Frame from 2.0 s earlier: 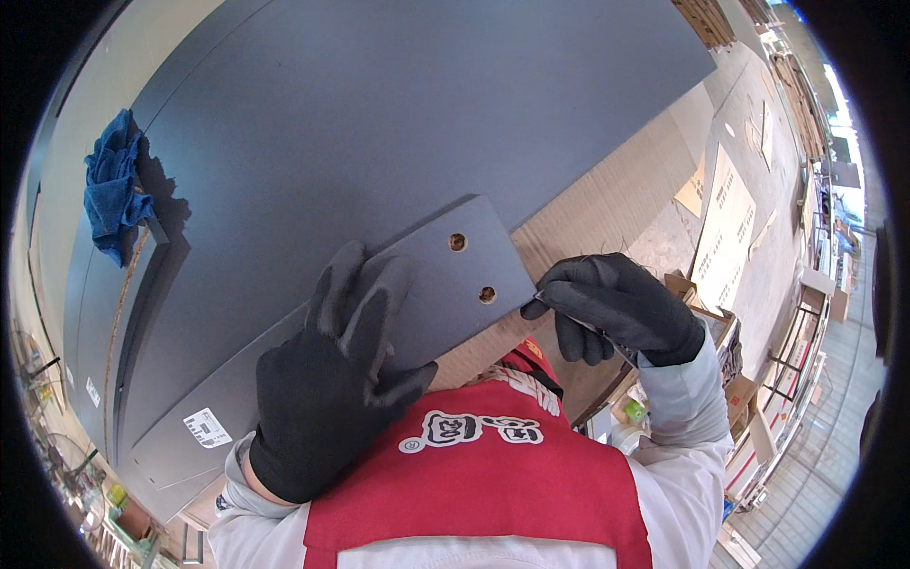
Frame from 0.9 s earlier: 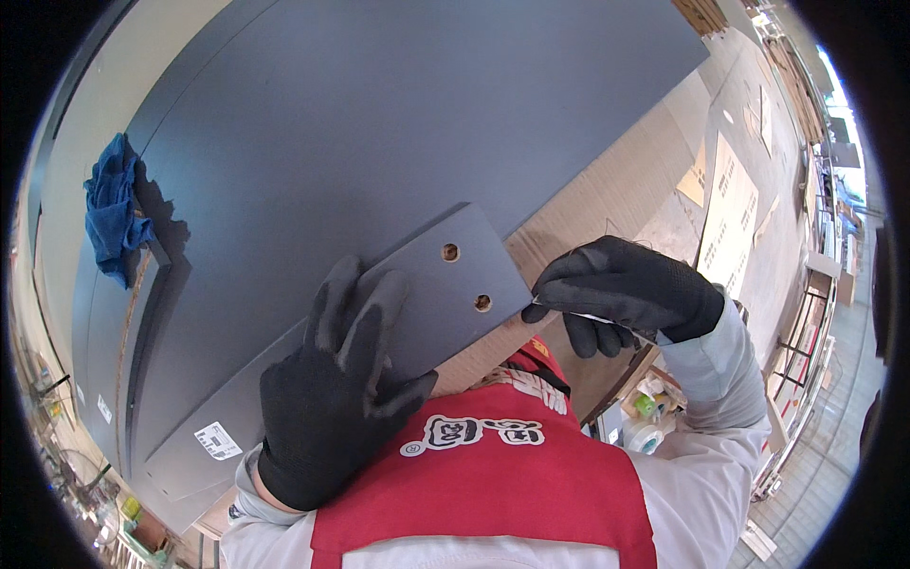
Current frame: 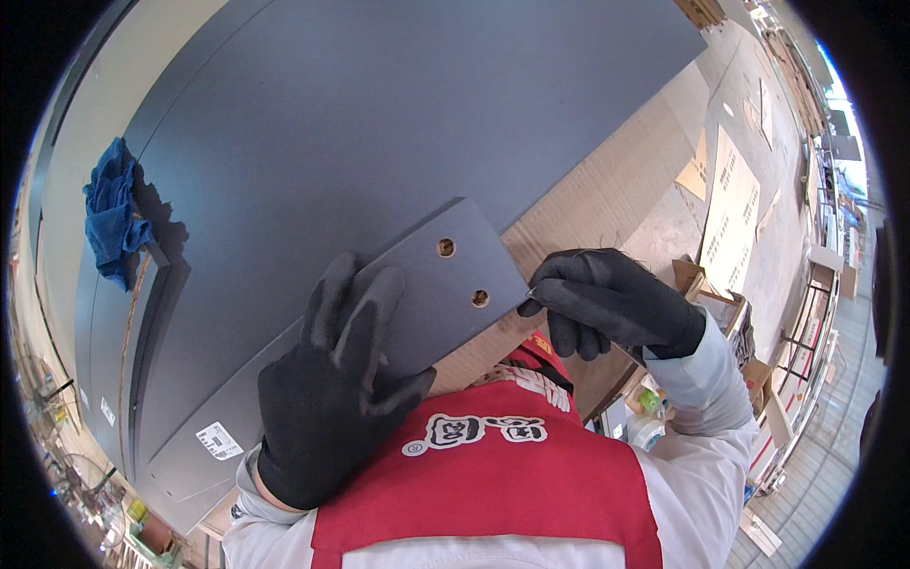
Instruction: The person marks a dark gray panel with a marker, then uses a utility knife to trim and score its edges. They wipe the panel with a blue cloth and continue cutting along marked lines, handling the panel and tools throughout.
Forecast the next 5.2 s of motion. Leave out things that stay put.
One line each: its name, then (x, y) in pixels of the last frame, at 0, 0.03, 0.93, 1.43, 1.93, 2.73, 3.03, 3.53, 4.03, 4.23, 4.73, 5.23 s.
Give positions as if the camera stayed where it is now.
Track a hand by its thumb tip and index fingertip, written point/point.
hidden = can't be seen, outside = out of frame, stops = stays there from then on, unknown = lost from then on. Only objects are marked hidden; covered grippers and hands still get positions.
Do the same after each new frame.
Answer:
narrow dark gray panel with drilled holes: (279, 353) (279, 353) (274, 352) (272, 352) (271, 349) (265, 346) (262, 385) (251, 383) stops
metal utility knife: (583, 324) (583, 324) (586, 332) (591, 331) (597, 331) (610, 325) (599, 294) (582, 257) (660, 313) (584, 353) (512, 399) (671, 400)
left hand: (416, 376)/(383, 278) (415, 376)/(383, 277) (416, 377)/(378, 278) (418, 378)/(382, 278) (414, 377)/(376, 277) (411, 370)/(381, 274) (416, 364)/(388, 269) (438, 337)/(417, 255) (477, 376)/(501, 326) (527, 419)/(550, 374) (518, 380)/(535, 330) (665, 386)/(666, 356)
right hand: (547, 284)/(536, 313) (547, 283)/(536, 312) (548, 289)/(535, 315) (549, 294)/(537, 314) (555, 293)/(532, 313) (552, 291)/(527, 320) (572, 252)/(567, 263) (552, 242)/(576, 235) (666, 224)/(656, 226) (652, 309)/(646, 291) (518, 405)/(516, 376) (670, 391)/(669, 384)

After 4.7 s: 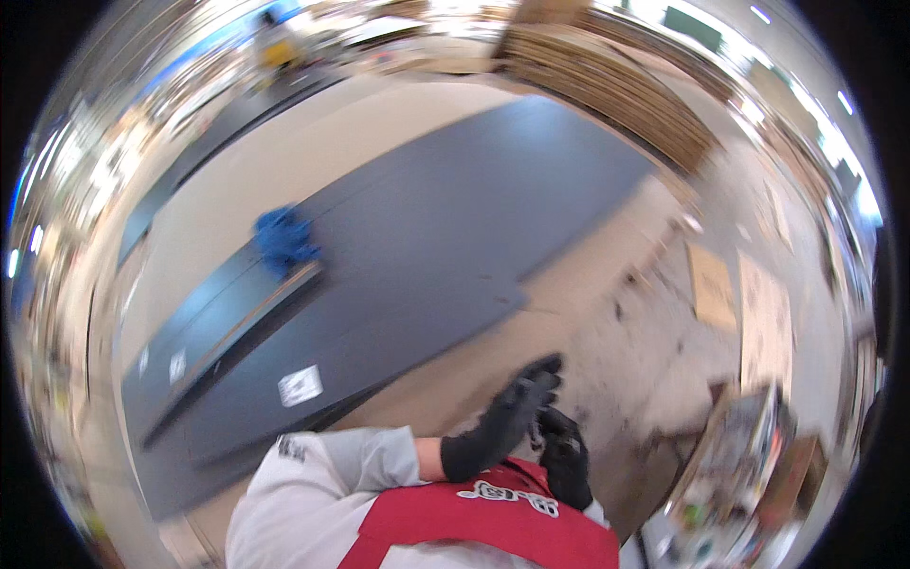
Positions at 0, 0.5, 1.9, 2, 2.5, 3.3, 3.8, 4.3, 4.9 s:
metal utility knife: (540, 434) (709, 483) (651, 451) (613, 454) (585, 465) (636, 473) (651, 470) (646, 472) (639, 475)
left hand: (539, 384)/(552, 363) (676, 421)/(675, 403) (661, 410)/(655, 397) (615, 423)/(612, 409) (508, 422)/(516, 420) (649, 450)/(646, 446) (676, 476)/(664, 476) stops
right hand: (545, 437)/(544, 415) (706, 473)/(705, 468) (660, 436)/(617, 459) (619, 436)/(576, 462) (605, 434)/(595, 421) (671, 480)/(664, 470) (672, 473)/(662, 468) (656, 467)/(654, 469) (648, 471)/(645, 473)

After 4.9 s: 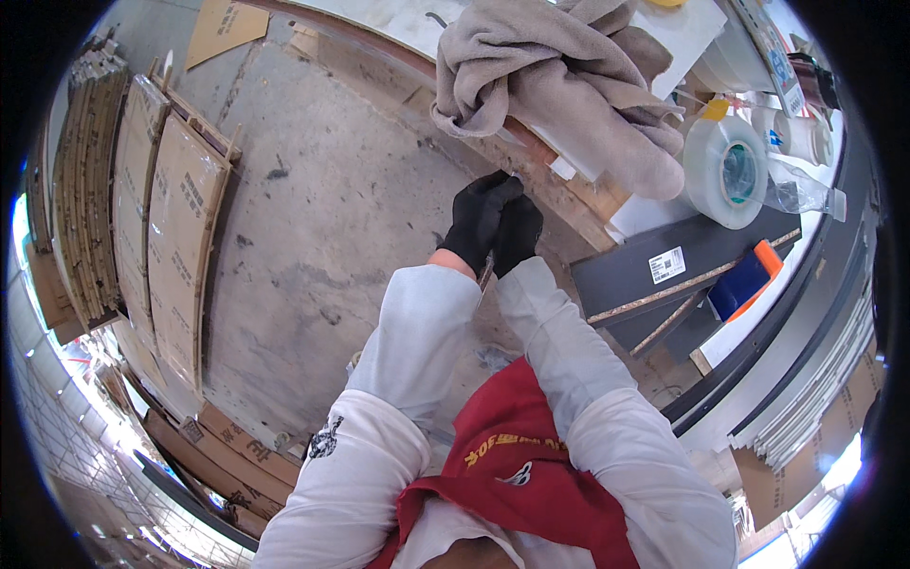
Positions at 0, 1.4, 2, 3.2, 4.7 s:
metal utility knife: (489, 263) (495, 274) (511, 260) outside (284, 556)
left hand: (513, 183)/(515, 183) (519, 186)/(513, 186) (518, 179)/(519, 189) outside outside
right hand: (490, 202)/(494, 204) (508, 200)/(502, 199) (509, 199)/(502, 208) outside (297, 558)/(285, 542)

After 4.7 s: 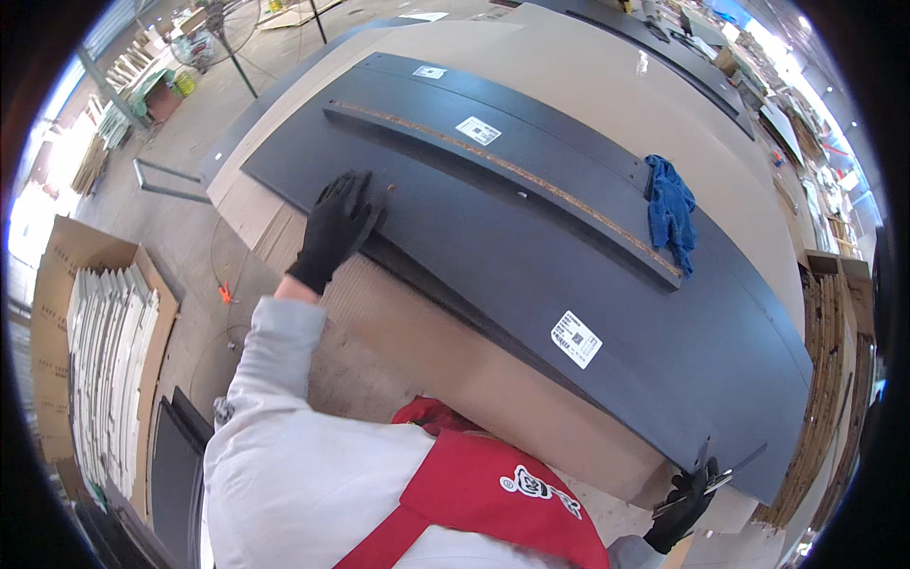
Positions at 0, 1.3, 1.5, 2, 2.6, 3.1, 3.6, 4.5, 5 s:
narrow dark gray panel with drilled holes: (547, 313) (582, 327) (586, 332) (568, 338) (255, 395) (194, 450) (349, 419) (691, 395) (702, 409)
metal utility knife: (711, 484) (735, 423) (743, 404) (691, 420) (501, 491) (416, 492) (593, 500) (618, 512) outside
left hand: (374, 201)/(368, 173) (683, 461)/(710, 417) (642, 514)/(662, 512) (612, 417)/(604, 427) (327, 480)/(327, 443) (247, 520)/(225, 486) (353, 455)/(354, 396) (689, 405)/(689, 391) (685, 434)/(714, 426)
right hand: (705, 472)/(708, 463) (729, 418)/(717, 416) (728, 413)/(722, 407) (668, 464)/(702, 407) (482, 504)/(514, 466) (392, 491)/(392, 477) (555, 500)/(558, 476) (590, 505)/(601, 507) outside

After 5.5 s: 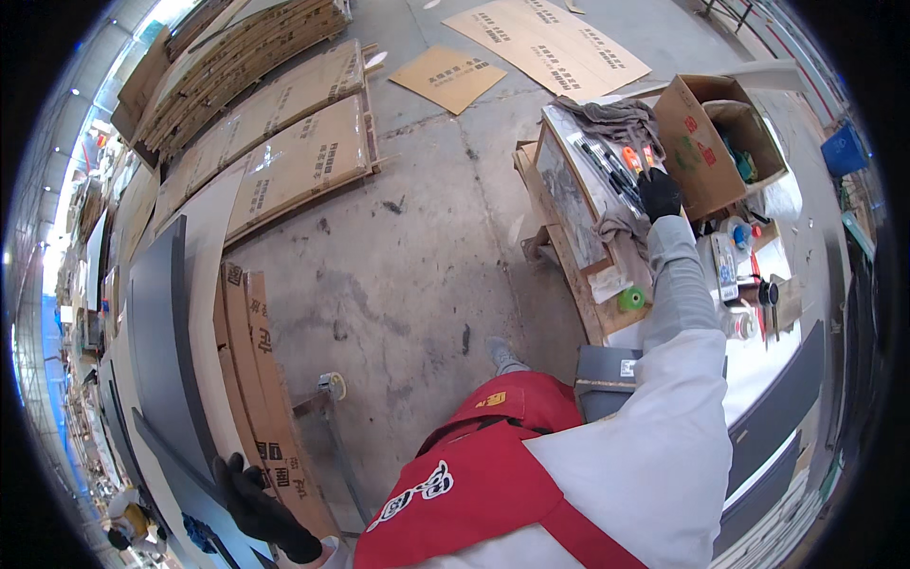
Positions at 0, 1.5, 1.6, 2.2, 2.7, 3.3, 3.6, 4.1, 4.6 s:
narrow dark gray panel with drilled holes: (192, 491) (192, 491) (192, 491) (224, 504) (227, 499) stops
metal utility knife: (647, 168) (518, 182) (489, 224) (271, 472) (256, 479) (250, 477) (258, 484) stops
gray-tipped touch-up marker: hidden (486, 212) (467, 245) (283, 488) (270, 492) (267, 488) (272, 495) stops
left hand: (236, 475)/(220, 461) (282, 515)/(288, 492) (278, 520)/(284, 495) (270, 539)/(267, 506) (277, 534)/(268, 507) (294, 518)/(287, 495) (302, 514)/(273, 519) (298, 515)/(289, 497) (288, 523)/(279, 502)
right hand: (636, 175)/(646, 179) (506, 215)/(491, 200) (477, 251)/(461, 236) (293, 495)/(277, 483) (282, 497)/(269, 496) stops

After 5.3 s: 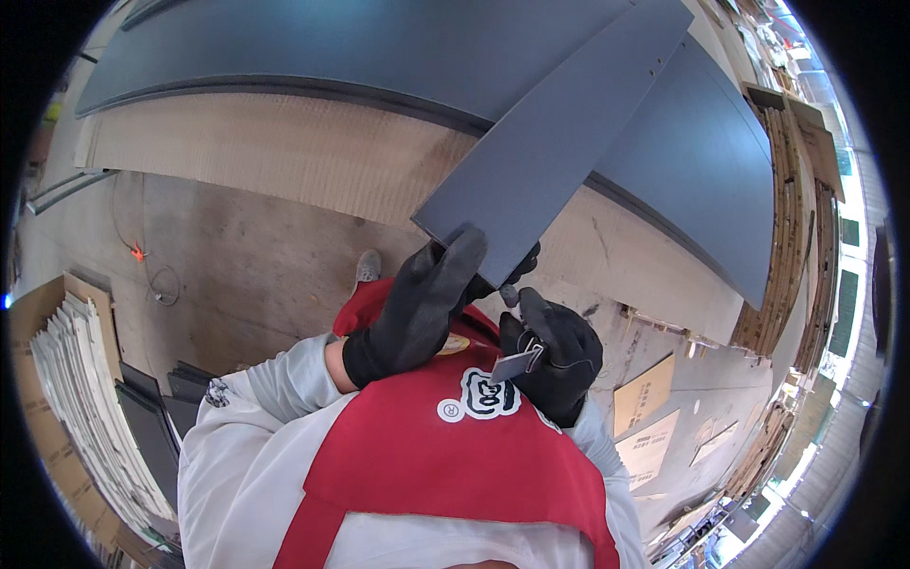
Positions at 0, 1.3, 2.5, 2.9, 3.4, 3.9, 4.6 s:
narrow dark gray panel with drilled holes: (557, 139) (549, 132) (549, 129) (568, 123) (561, 105) (566, 26) (566, 26)
metal utility knife: (522, 360) (508, 349) (586, 254) (597, 273) (506, 438) (523, 509) (564, 513)
gray-tipped touch-up marker: (512, 302) (501, 296) (547, 254) (561, 266) (490, 431) (528, 506) hidden
left hand: (467, 245)/(510, 241) (458, 235)/(508, 241) (457, 246)/(493, 249) (472, 258)/(503, 262) (493, 255)/(518, 264) (462, 249)/(488, 226) (531, 312)/(547, 274)
right hand: (516, 316)/(529, 297) (516, 333)/(519, 294) (516, 258)/(530, 264) (522, 271)/(537, 273) (511, 421)/(503, 409) (536, 509)/(532, 506) (559, 506)/(563, 506)

